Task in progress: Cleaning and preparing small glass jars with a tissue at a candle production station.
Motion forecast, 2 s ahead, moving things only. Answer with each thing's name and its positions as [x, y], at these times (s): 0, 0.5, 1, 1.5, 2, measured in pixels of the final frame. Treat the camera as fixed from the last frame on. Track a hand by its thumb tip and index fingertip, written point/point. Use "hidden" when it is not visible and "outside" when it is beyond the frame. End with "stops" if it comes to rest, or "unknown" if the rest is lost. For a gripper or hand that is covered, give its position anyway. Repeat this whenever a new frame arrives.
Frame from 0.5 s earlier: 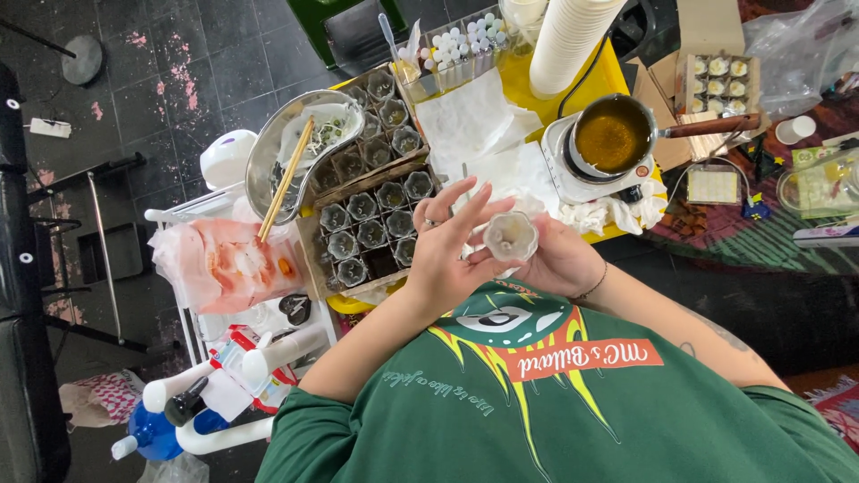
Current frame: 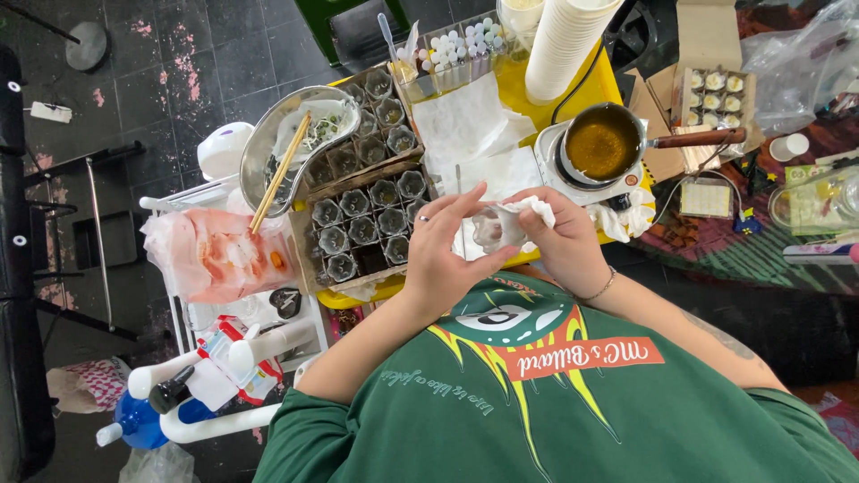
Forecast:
small faceted glass jar: [494, 228] [466, 221] [436, 213] [350, 255] [345, 256]
crumpled white tissue: [533, 209] [564, 178] [465, 209] [480, 213] [468, 194]
left hand: [510, 249]/[480, 185] [445, 215]/[482, 202] [454, 225]/[430, 192] [370, 258]/[338, 242] [394, 244]/[361, 222]
right hand: [526, 212]/[512, 206] [552, 183]/[545, 167] [491, 233]/[466, 203] [482, 221]/[472, 211] [472, 208]/[464, 185]

